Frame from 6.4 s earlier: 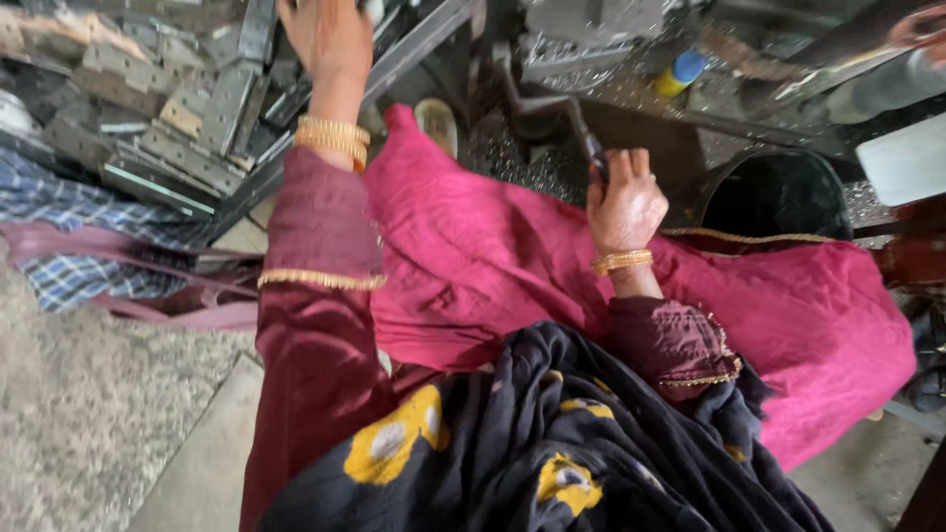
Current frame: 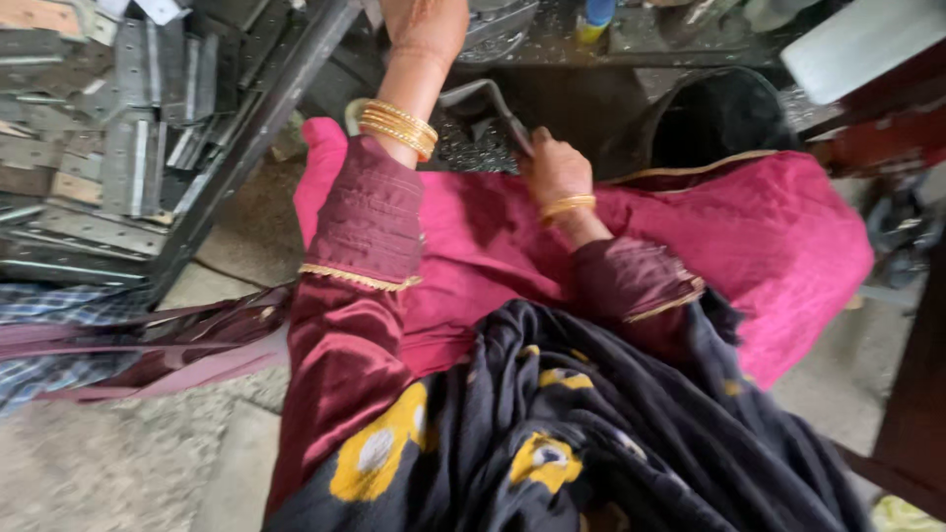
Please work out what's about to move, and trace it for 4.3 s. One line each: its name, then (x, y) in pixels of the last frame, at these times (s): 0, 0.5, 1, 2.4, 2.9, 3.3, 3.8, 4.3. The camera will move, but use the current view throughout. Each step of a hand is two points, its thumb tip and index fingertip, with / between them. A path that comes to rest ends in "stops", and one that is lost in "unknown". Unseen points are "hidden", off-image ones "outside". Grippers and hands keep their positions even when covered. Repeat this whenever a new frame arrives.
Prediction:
bent metal lever handle: (503, 106) (507, 117) (499, 129) (524, 116) (528, 105) (500, 102) (504, 100) hidden
right hand: (519, 162)/(540, 151) (520, 168)/(538, 152) (529, 182)/(541, 166) (543, 155)/(554, 150) (548, 143)/(558, 141) (527, 138)/(535, 134) (528, 131)/(534, 125) (490, 153)/(502, 137)

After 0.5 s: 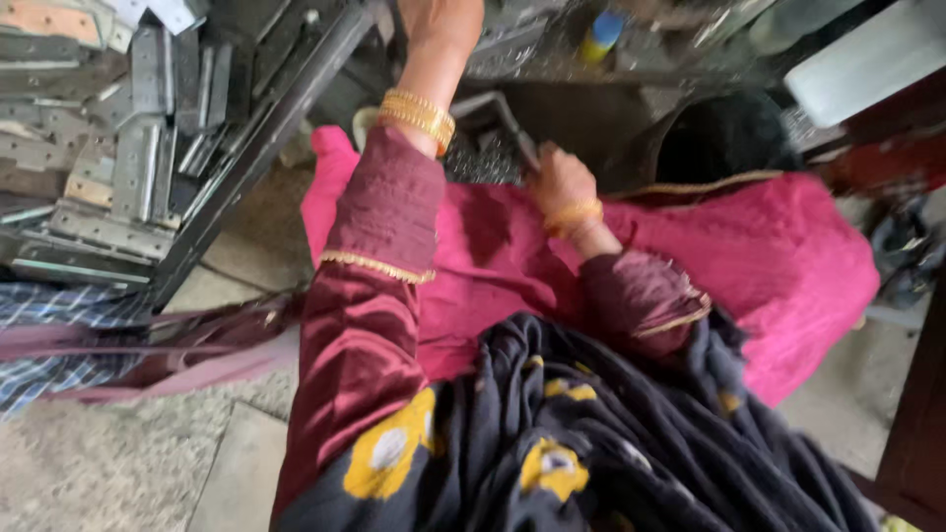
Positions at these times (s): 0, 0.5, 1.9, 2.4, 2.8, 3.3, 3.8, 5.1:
bent metal lever handle: (508, 118) (502, 130) (534, 117) (532, 105) (501, 103) (504, 101) hidden (504, 101)
right hand: (521, 169)/(539, 153) (529, 183)/(541, 168) (545, 157)/(556, 151) (550, 144)/(561, 143) (529, 139)/(537, 135) (530, 132)/(536, 126) (494, 153)/(506, 137) (455, 202)/(481, 202)

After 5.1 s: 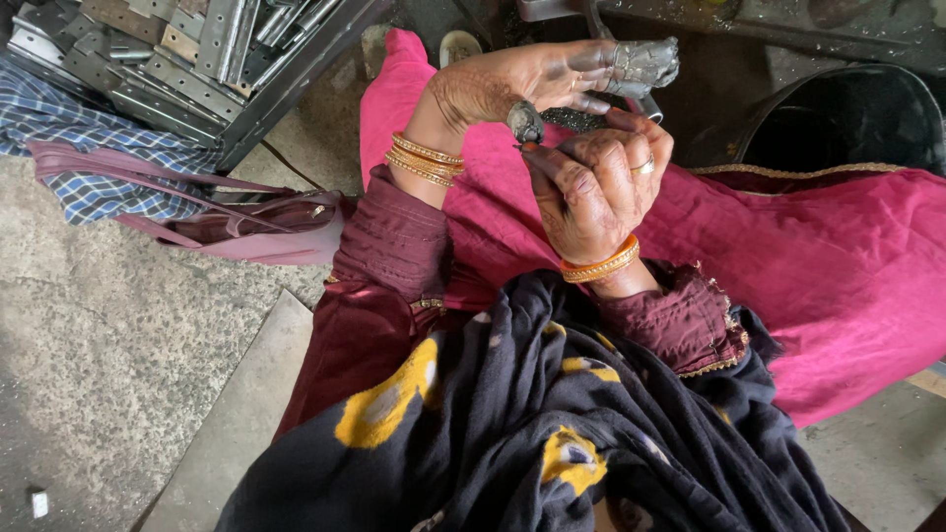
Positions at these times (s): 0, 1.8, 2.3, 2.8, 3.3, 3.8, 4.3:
left hand: (527, 125)/(630, 62) (602, 102)/(644, 7) (620, 87)/outside (608, 106)/outside (605, 104)/outside (590, 104)/outside (589, 105)/outside
right hand: (516, 150)/(544, 156) (591, 128)/(625, 88) (624, 102)/(649, 71) (654, 109)/(652, 92) (653, 107)/(641, 97) (626, 105)/(633, 100) (623, 119)/(627, 111)

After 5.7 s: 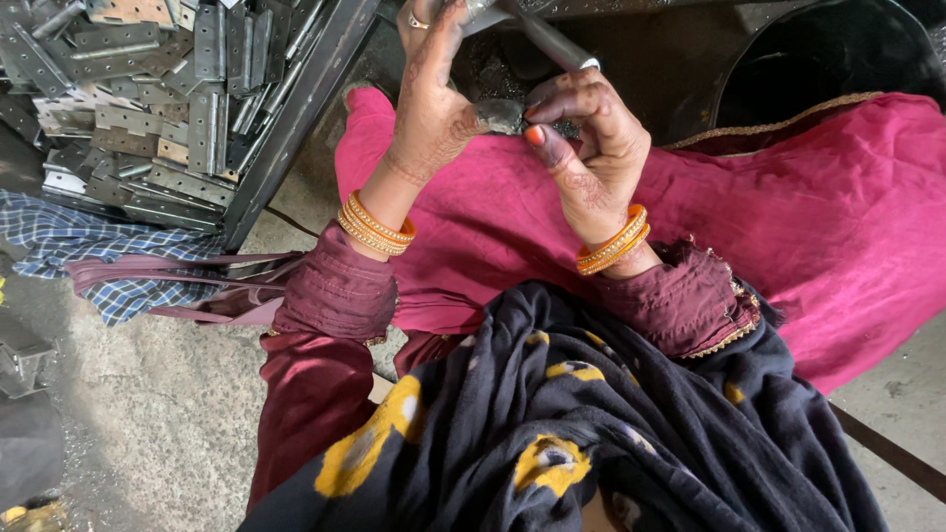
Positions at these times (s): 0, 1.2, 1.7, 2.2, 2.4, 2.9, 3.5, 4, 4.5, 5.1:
bent metal lever handle: (529, 21) (529, 21) (529, 21) (529, 21) (529, 21) (529, 21) (529, 21) (529, 21) (508, 40) (492, 55)
left hand: (517, 123)/outside (518, 88)/(499, 31) (510, 105)/(507, 74) (525, 106)/(521, 74) (527, 111)/(523, 77) (444, 76)/(456, 57) (361, 118)/(425, 74) (385, 111)/(416, 85) (492, 122)/(425, 67) (284, 90)/(246, 74)
right hand: (530, 133)/(539, 119) (541, 123)/(554, 94) (472, 224)/(472, 202) (341, 319)/(331, 326) (292, 349)/(285, 358) (318, 372)/(330, 374) (452, 211)/(429, 147) (511, 137)/(495, 108) outside (565, 83)/(595, 80)

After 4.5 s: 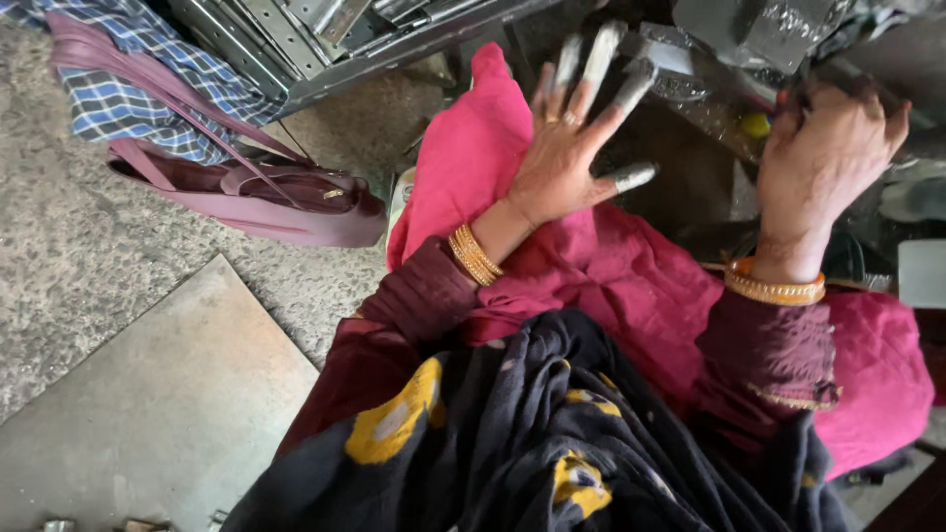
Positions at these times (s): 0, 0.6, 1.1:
bent metal lever handle: (695, 98) (666, 117) (669, 133)
left hand: (638, 166)/(635, 88) outside outside
right hand: (791, 121)/(798, 102) (678, 171)/(697, 184) (680, 168)/(699, 157)

